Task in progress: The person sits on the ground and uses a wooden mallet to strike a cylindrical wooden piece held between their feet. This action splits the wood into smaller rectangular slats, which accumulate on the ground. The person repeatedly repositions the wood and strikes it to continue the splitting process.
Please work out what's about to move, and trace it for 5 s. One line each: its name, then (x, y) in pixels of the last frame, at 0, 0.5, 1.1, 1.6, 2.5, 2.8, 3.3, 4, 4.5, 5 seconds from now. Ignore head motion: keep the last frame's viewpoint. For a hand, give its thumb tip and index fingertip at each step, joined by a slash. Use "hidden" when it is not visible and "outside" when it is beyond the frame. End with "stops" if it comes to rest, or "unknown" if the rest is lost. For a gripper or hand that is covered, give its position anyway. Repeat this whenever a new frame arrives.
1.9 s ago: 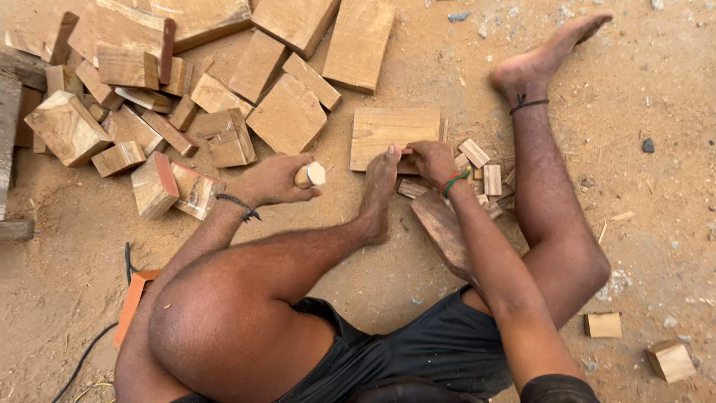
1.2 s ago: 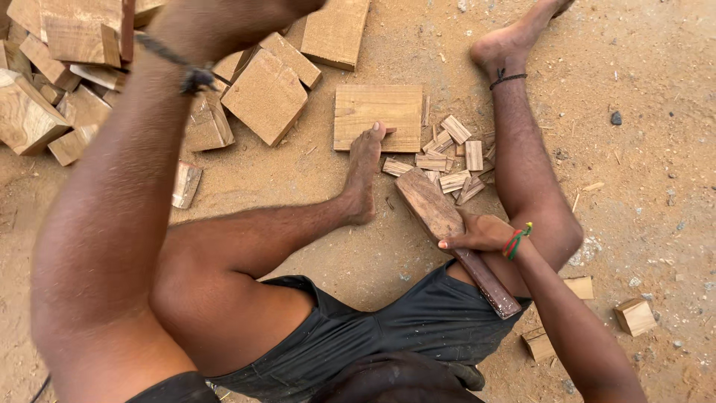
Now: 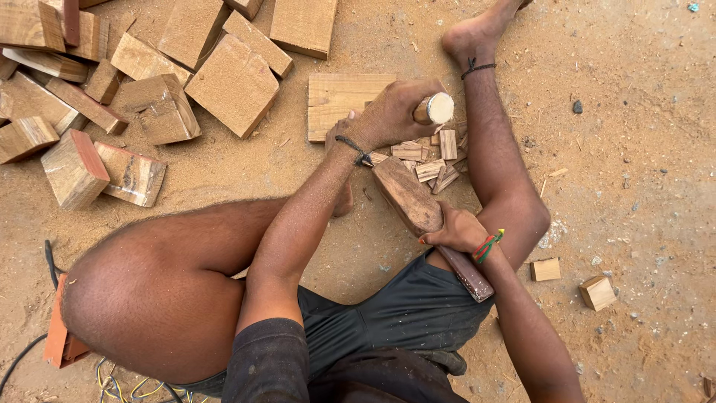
wooden mallet: (423, 217) (479, 213) (523, 241) (535, 240) (609, 205) (639, 165) (513, 137) (570, 104) (449, 128) (450, 129)
chisel with round wooden handle: (432, 111) (427, 99) (379, 62) (428, 90) (422, 94) (426, 99) (412, 102) (406, 101) (404, 111) (394, 107)
left hand: (438, 126)/(440, 98) (437, 115)/(437, 86) (406, 86)/(400, 66) (439, 109)/(435, 79) (434, 116)/(430, 90) (434, 120)/(432, 91) (424, 118)/(422, 94) (420, 119)/(415, 99) (417, 126)/(416, 102) (413, 122)/(409, 100)
right hand: (423, 241)/(443, 201) (476, 244)/(504, 198) (504, 258)/(540, 229) (527, 266)/(529, 257) (558, 182)/(612, 178) (581, 140)/(645, 137) (511, 145)/(600, 112) (536, 120)/(642, 69) (470, 147)/(533, 89) (464, 160)/(510, 100)

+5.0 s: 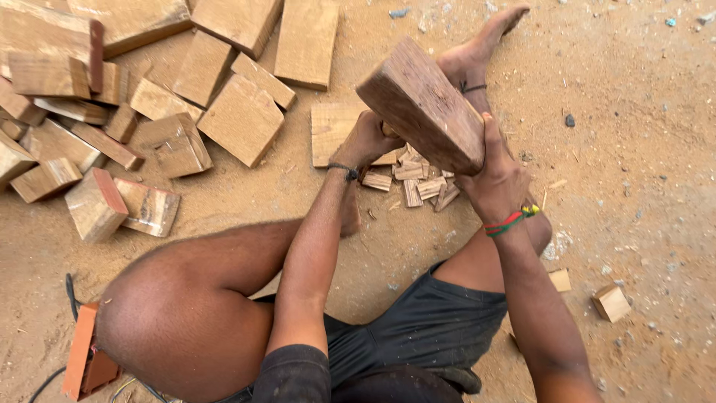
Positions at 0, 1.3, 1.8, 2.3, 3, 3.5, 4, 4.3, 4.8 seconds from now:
wooden mallet: (439, 123) (435, 128) (501, 177) (522, 171) (593, 144) (445, 129) (410, 122) (439, 117) (429, 128)
chisel with round wooden handle: (388, 128) (395, 134) (402, 119) (415, 125) (399, 108) (396, 119) (384, 126) stops
left hand: (407, 140)/(402, 121) (410, 149)/(406, 132) (418, 130)/(409, 111) (425, 136)/(418, 117) (412, 125)/(409, 103) (408, 136)/(402, 119) (404, 136)/(397, 117) stops
right hand: (457, 168)/(491, 110) (458, 170)/(490, 115) (481, 205)/(535, 171) (493, 203)/(548, 177) (559, 135)/(615, 127) (472, 157)/(527, 107) (451, 144)/(482, 89) (455, 150)/(506, 94) (446, 169)/(486, 114)

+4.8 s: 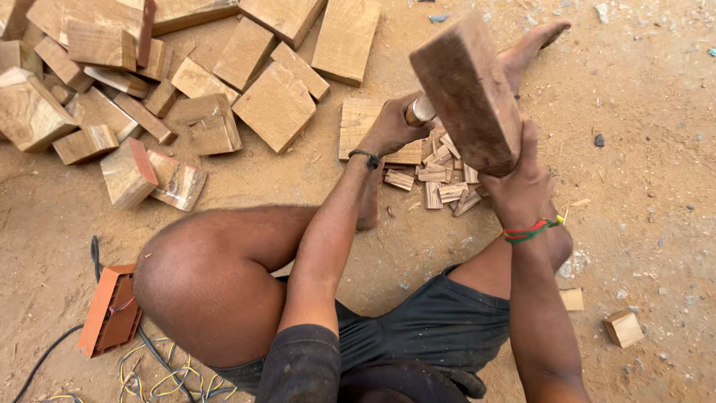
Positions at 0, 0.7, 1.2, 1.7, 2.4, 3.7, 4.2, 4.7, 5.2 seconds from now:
wooden mallet: (479, 118) (468, 107) (498, 106) (442, 109) (477, 189) (433, 228) stops
chisel with round wooden handle: (420, 112) (424, 125) (417, 128) (403, 129) (401, 121) (363, 97) (364, 103) (370, 110) (389, 113)
left hand: (434, 129)/(432, 107) (434, 143)/(435, 120) (431, 142)/(427, 125) (423, 140)/(420, 120) (419, 135)/(414, 120) (385, 101)/(365, 77) (383, 109)/(366, 89) (388, 114)/(373, 95) (408, 122)/(393, 94)
right hand: (479, 166)/(530, 113) (481, 157)/(526, 101) (493, 154)/(552, 110) (461, 153)/(503, 98) (480, 232)/(508, 186) (382, 169)/(381, 162) (387, 169)/(386, 170) (392, 167)/(389, 160) (410, 156)/(414, 140)

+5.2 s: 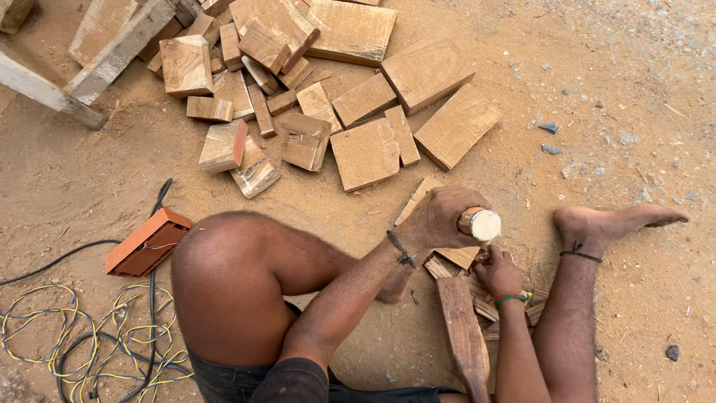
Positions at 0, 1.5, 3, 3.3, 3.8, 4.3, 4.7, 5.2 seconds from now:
chisel with round wooden handle: (477, 223) (513, 254) (484, 253) (497, 253) (499, 244) (497, 245) (501, 250) (506, 245)
left hand: (490, 239)/(489, 209) (513, 266)/(523, 237) (511, 267)/(500, 243) (529, 261)/(516, 238) (527, 255)/(516, 230) (506, 256)/(512, 229) (506, 264)/(517, 234) (513, 259)/(518, 231)
right hand: (480, 261)/(491, 248) (520, 267)/(524, 260) outside (492, 264)/(502, 246) (460, 233)/(463, 231) (461, 232)/(463, 232) (464, 233)/(463, 224) (475, 229)/(470, 216)

